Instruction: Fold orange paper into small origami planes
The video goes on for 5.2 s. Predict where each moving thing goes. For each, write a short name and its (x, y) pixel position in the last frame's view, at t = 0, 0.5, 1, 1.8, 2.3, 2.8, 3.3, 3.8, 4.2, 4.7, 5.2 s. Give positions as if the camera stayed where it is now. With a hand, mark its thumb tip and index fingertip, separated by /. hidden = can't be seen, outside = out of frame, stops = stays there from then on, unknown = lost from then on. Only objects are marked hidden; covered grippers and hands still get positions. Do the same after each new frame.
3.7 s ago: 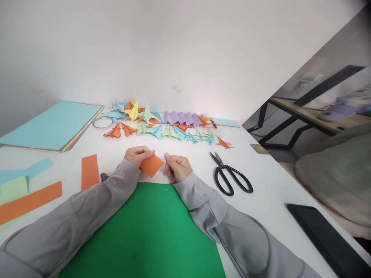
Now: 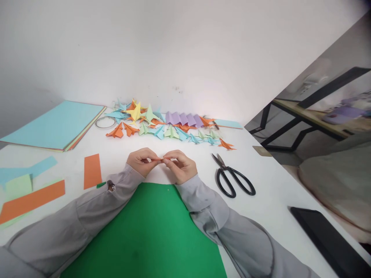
small folded orange paper square: (162, 161) (161, 168) (162, 170) (165, 167) (162, 161) (163, 155) (169, 161) (166, 158) (166, 159) (164, 160) (163, 167)
left hand: (163, 161)/(161, 161) (165, 163)/(161, 164) (166, 163)/(156, 165) (166, 162)/(157, 163) (166, 159)/(157, 162) (165, 160)/(160, 156) (163, 168)/(168, 152) (164, 159)/(161, 151) (164, 155)/(162, 156) (167, 160)/(163, 160) (164, 158)/(159, 170)
right hand: (164, 160)/(163, 160) (165, 159)/(165, 161) (166, 159)/(166, 162) (166, 156)/(168, 160) (165, 155)/(166, 155) (170, 150)/(172, 154) (174, 151)/(174, 153) (170, 152)/(171, 151) (167, 156)/(170, 151) (168, 155)/(169, 154) (165, 158)/(165, 158)

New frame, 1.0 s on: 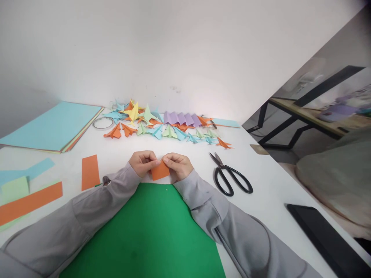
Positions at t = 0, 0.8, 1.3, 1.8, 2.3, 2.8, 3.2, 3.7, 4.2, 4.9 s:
small folded orange paper square: (160, 170) (163, 167) (160, 161) (161, 155) (167, 160) (164, 158) (164, 158) (162, 160) (161, 167) (162, 169)
left hand: (163, 163)/(154, 165) (164, 162)/(155, 163) (164, 159)/(155, 162) (163, 160)/(158, 156) (161, 168)/(166, 152) (162, 159)/(159, 151) (162, 155)/(160, 156) (165, 160)/(162, 160) (162, 158)/(157, 170) (161, 160)/(154, 173)
right hand: (164, 159)/(164, 161) (164, 156)/(166, 160) (163, 155)/(164, 155) (168, 150)/(170, 154) (172, 151)/(172, 152) (168, 152)/(169, 150) (164, 156)/(168, 151) (165, 155)/(167, 154) (163, 158)/(163, 158) (162, 159)/(161, 162)

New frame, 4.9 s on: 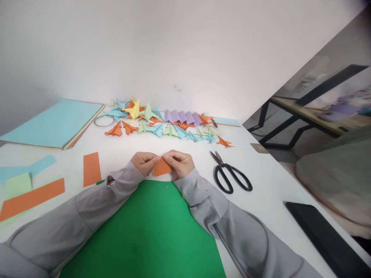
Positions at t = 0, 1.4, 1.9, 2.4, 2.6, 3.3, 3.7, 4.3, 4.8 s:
small folded orange paper square: (162, 167) (156, 163) (159, 152) (155, 154) (152, 156) (153, 159) (153, 162) (161, 152) (161, 151)
left hand: (161, 157)/(154, 170) (159, 149)/(154, 160) (158, 151)/(152, 147) (157, 149)/(151, 146) (154, 150)/(152, 146) (153, 150)/(156, 148) (156, 152)/(156, 148) (161, 156)/(154, 145) (162, 159)/(160, 153)
right hand: (163, 156)/(162, 159) (163, 154)/(162, 159) (170, 150)/(168, 143) (160, 163)/(156, 159) (164, 158)/(157, 152) (165, 155)/(160, 151) (161, 161)/(162, 154) (169, 156)/(166, 152) (165, 157)/(161, 154)

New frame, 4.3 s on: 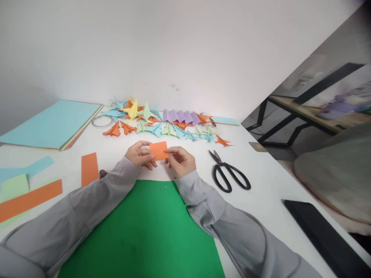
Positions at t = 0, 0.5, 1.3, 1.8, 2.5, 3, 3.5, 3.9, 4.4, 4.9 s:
left hand: (159, 156)/(152, 145) (161, 159)/(158, 153) (161, 159)/(159, 151) (159, 156)/(158, 155) (165, 160)/(162, 161) (162, 156)/(156, 155) (165, 160)/(154, 144) (168, 161)/(162, 160) (167, 162)/(158, 161) (168, 160)/(158, 161)

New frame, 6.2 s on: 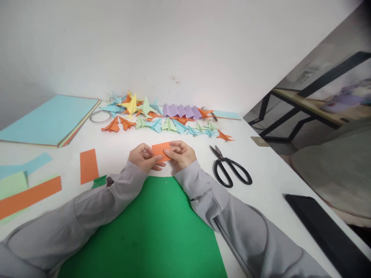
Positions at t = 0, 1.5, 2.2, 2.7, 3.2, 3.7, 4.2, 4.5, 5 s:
left hand: (167, 155)/(152, 154) (166, 162)/(167, 163) (169, 162)/(165, 166) (168, 162)/(165, 163) (169, 159)/(167, 163) (169, 158)/(166, 165) (171, 162)/(168, 161) (172, 164)/(170, 161) (171, 168)/(171, 163)
right hand: (164, 151)/(169, 145) (169, 148)/(173, 144) (169, 147)/(174, 144) (171, 146)/(176, 143) (169, 148)/(173, 144) stops

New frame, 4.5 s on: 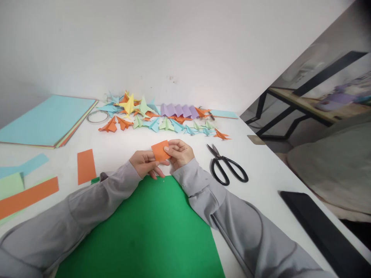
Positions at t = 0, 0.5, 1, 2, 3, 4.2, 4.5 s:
left hand: (169, 163)/(167, 160) (168, 167)/(168, 162) (169, 165)/(168, 162) (167, 158)/(162, 165) (166, 162)/(161, 167) (162, 158)/(154, 160) (161, 161)/(159, 162)
right hand: (164, 148)/(168, 144) (164, 147)/(169, 144) (164, 148)/(168, 144) (159, 150)/(164, 158) (157, 153)/(160, 161) (161, 161)/(159, 161) (157, 163)/(158, 164)

